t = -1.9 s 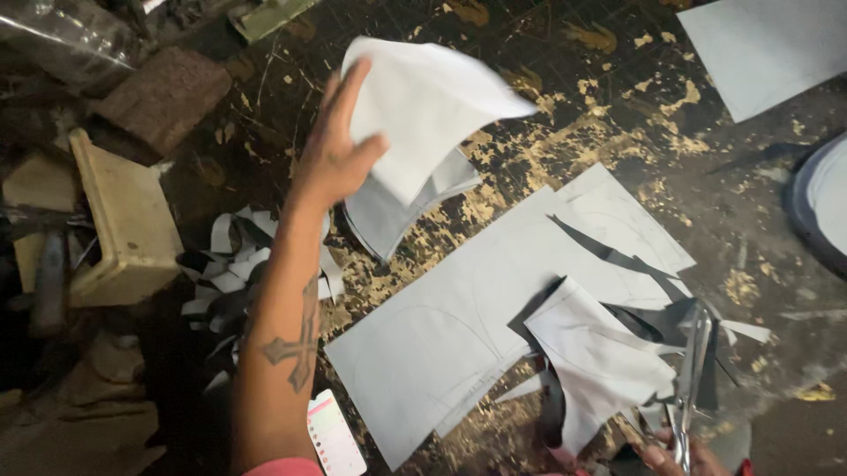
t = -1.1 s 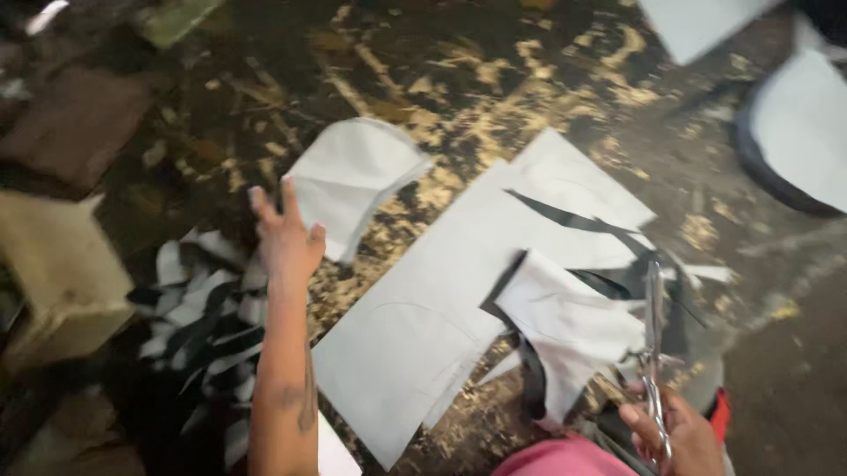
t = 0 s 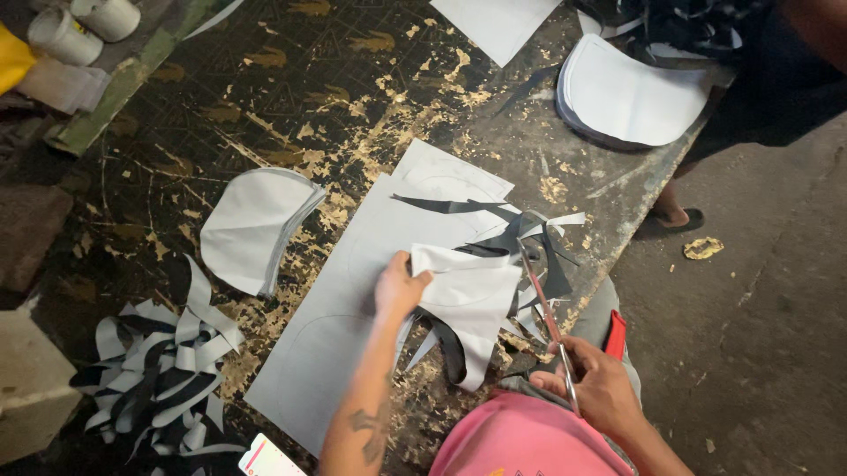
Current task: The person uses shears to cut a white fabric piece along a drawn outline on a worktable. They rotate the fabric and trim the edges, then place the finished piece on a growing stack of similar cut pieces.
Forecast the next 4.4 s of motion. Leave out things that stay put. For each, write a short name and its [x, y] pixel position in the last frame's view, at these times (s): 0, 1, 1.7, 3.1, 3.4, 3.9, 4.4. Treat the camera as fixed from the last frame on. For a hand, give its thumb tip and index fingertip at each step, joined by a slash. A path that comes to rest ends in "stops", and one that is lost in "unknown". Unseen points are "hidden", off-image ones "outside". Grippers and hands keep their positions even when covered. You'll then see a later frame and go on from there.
metal shears: [555, 333] [542, 337] [544, 337] [536, 316] [519, 320] [495, 329] [490, 339]
white fabric piece with drawn outline: [466, 297] [416, 294] [420, 290] [345, 243] [377, 284] [364, 263] [350, 266]
left hand: [432, 273]/[414, 257] [373, 331]/[367, 322] [389, 331]/[378, 331] [394, 290]/[406, 291] [402, 310]/[410, 304] [390, 298]/[384, 276] [382, 306]/[382, 287]
right hand: [533, 379]/[551, 353] [525, 381]/[553, 344] [530, 380]/[553, 356] [544, 379]/[533, 339] [536, 378]/[523, 344] [526, 381]/[507, 352] [517, 392]/[501, 359]

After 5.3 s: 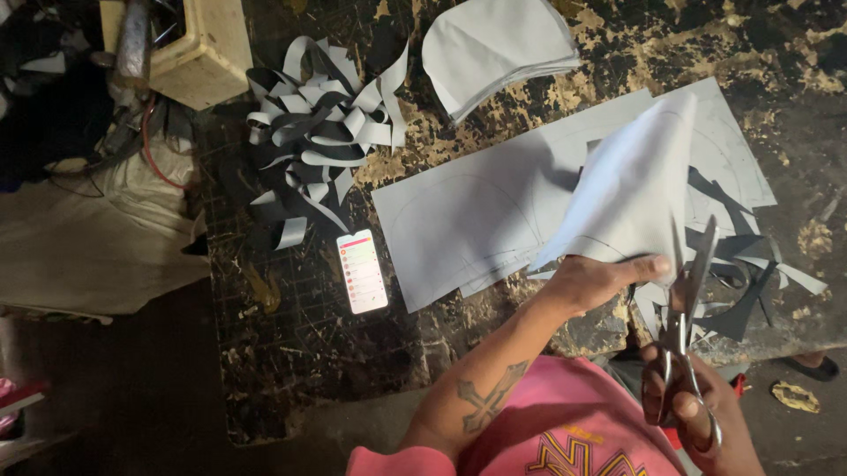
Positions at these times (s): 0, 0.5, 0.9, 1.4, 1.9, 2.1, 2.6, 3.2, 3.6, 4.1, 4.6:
metal shears: [679, 331] [680, 331] [668, 336] [668, 336] [667, 339] [680, 339] [696, 343] [698, 346] [700, 348] [698, 341] [688, 338]
white fabric piece with drawn outline: [633, 196] [647, 205] [617, 191] [616, 194] [626, 189] [639, 191] [663, 197] stops
left hand: [665, 269]/[659, 259] [637, 264]/[652, 266] [655, 253]/[652, 265] [660, 253]/[650, 252] [662, 252]/[658, 225] [672, 256]/[674, 233] [695, 261]/[682, 245] [706, 263]/[692, 254] [705, 263]/[693, 248] [696, 261]/[683, 256] [692, 259]/[685, 251]
right hand: [689, 397]/[649, 358] [687, 395]/[651, 356] [667, 394]/[641, 355] [663, 394]/[642, 353] [653, 408]/[636, 360] [668, 411]/[646, 351] [678, 423]/[653, 357] [675, 427]/[658, 353] [671, 425]/[658, 351] [651, 409]/[658, 357] [638, 400]/[657, 363]

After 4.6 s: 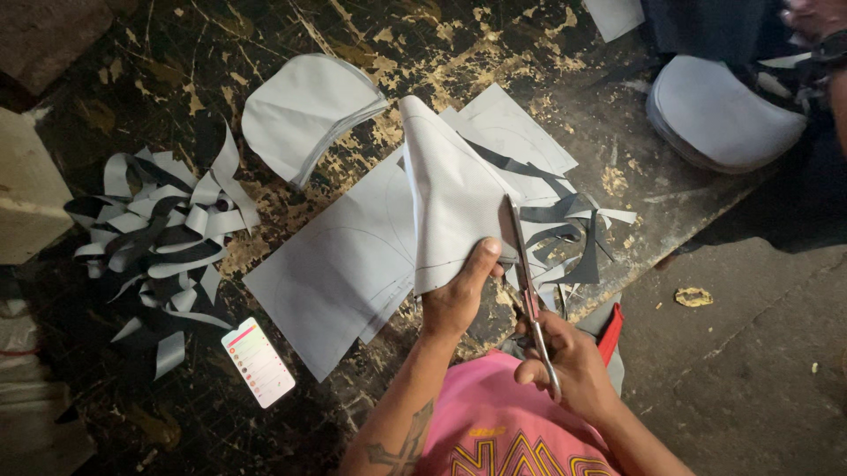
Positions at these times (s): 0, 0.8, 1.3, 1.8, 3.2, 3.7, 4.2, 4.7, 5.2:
metal shears: [529, 301] [548, 295] [546, 293] [543, 295] [554, 291] [557, 294] [555, 294] [545, 299] [547, 301]
white fabric piece with drawn outline: [453, 202] [487, 224] [488, 221] [481, 209] [475, 236] [462, 244] [468, 248] [434, 244] [402, 238]
left hand: [490, 244]/[488, 237] [514, 290]/[510, 270] [501, 286]/[499, 256] [473, 275]/[465, 230] [471, 296]/[469, 255] [450, 304]/[448, 250] [451, 307]/[450, 248] [412, 296]/[409, 244] [403, 314]/[406, 260]
right hand: [513, 372]/[518, 332] [524, 377]/[528, 322] [528, 373]/[528, 322] [522, 375]/[528, 325] [521, 372]/[534, 320] [539, 389]/[538, 312] [528, 384]/[534, 323] [520, 377]/[531, 326] [530, 395]/[530, 329]

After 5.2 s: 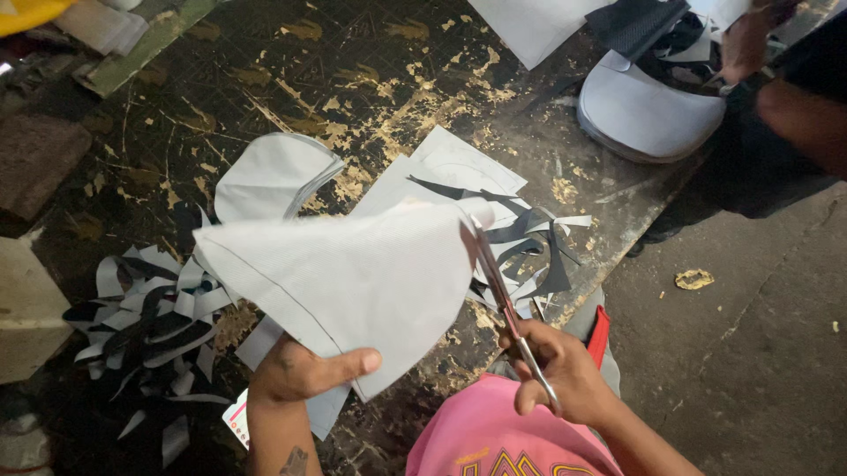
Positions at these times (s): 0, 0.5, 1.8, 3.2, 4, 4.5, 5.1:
metal shears: [511, 315] [513, 314] [515, 327] [512, 326] [508, 323] [508, 330] [510, 332]
white fabric piece with drawn outline: [357, 284] [407, 296] [383, 283] [383, 273] [381, 295] [371, 294] [381, 284]
left hand: [368, 354]/[367, 304] [380, 381]/[382, 320] [358, 329]/[358, 284] [352, 331]/[354, 293] [351, 348]/[355, 307] [334, 347]/[337, 296] [345, 309]/[347, 282]
right hand: [509, 410]/[503, 346] [515, 408]/[501, 335] [522, 416]/[507, 350] [514, 417]/[505, 353] [517, 417]/[504, 351] [515, 419]/[507, 356] [524, 416]/[514, 361]

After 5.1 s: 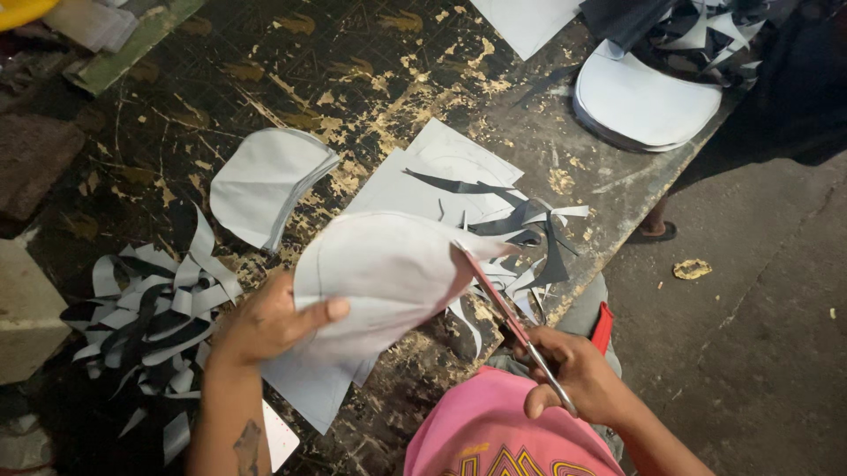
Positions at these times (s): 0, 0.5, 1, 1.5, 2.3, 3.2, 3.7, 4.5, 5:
metal shears: [512, 324] [517, 336] [514, 328] [511, 327] [523, 333] stops
white fabric piece with drawn outline: [381, 278] [411, 274] [419, 289] [404, 286] [416, 283] [419, 281] [410, 286] [437, 302] [429, 309]
left hand: [345, 304]/[347, 277] [371, 279]/[373, 240] [384, 291]/[385, 247] [383, 284]/[379, 232] [408, 276]/[409, 254] [419, 268]/[423, 229] [418, 266]/[424, 231] [450, 310]/[455, 295] [446, 304]/[454, 281]
right hand: [527, 408]/[516, 353] [538, 428]/[511, 356] [519, 423]/[506, 350] [518, 420]/[509, 356] [532, 433]/[516, 353] [518, 412]/[520, 350] [520, 416]/[522, 354] [531, 421]/[512, 347] [519, 410]/[518, 354]

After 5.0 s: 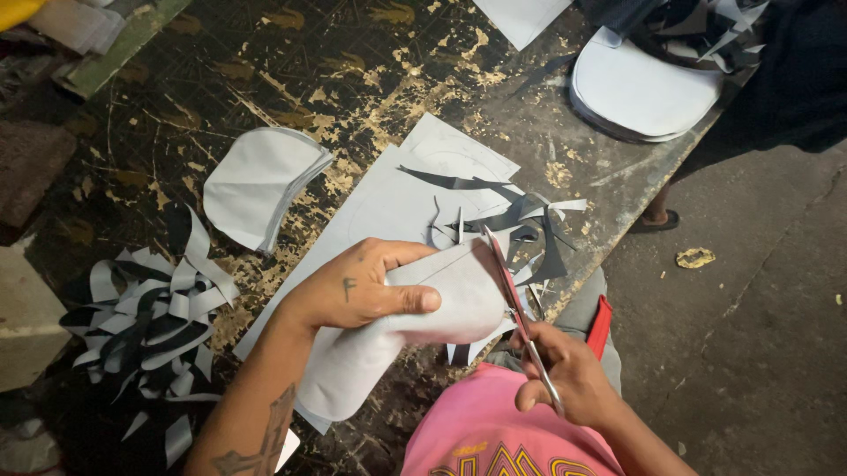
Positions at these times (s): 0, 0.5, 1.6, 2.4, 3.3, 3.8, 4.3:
metal shears: [521, 321] [532, 317] [527, 326] [514, 344] [519, 336] [522, 332] [539, 333]
white fabric piece with drawn outline: [421, 307] [420, 260] [404, 276] [388, 245] [415, 254] [411, 250] [429, 263]
left hand: [437, 302]/[447, 277] [391, 232]/[405, 212] [374, 324]/[383, 319] [441, 273]/[450, 264] [464, 271]/[471, 273] [463, 271]/[467, 269] [400, 283]/[403, 261]
right hand: [516, 404]/[515, 347] [514, 390]/[518, 342] [512, 386]/[521, 357] [526, 429]/[501, 358] [520, 415]/[512, 354] [506, 405]/[514, 355] [550, 421]/[531, 351]

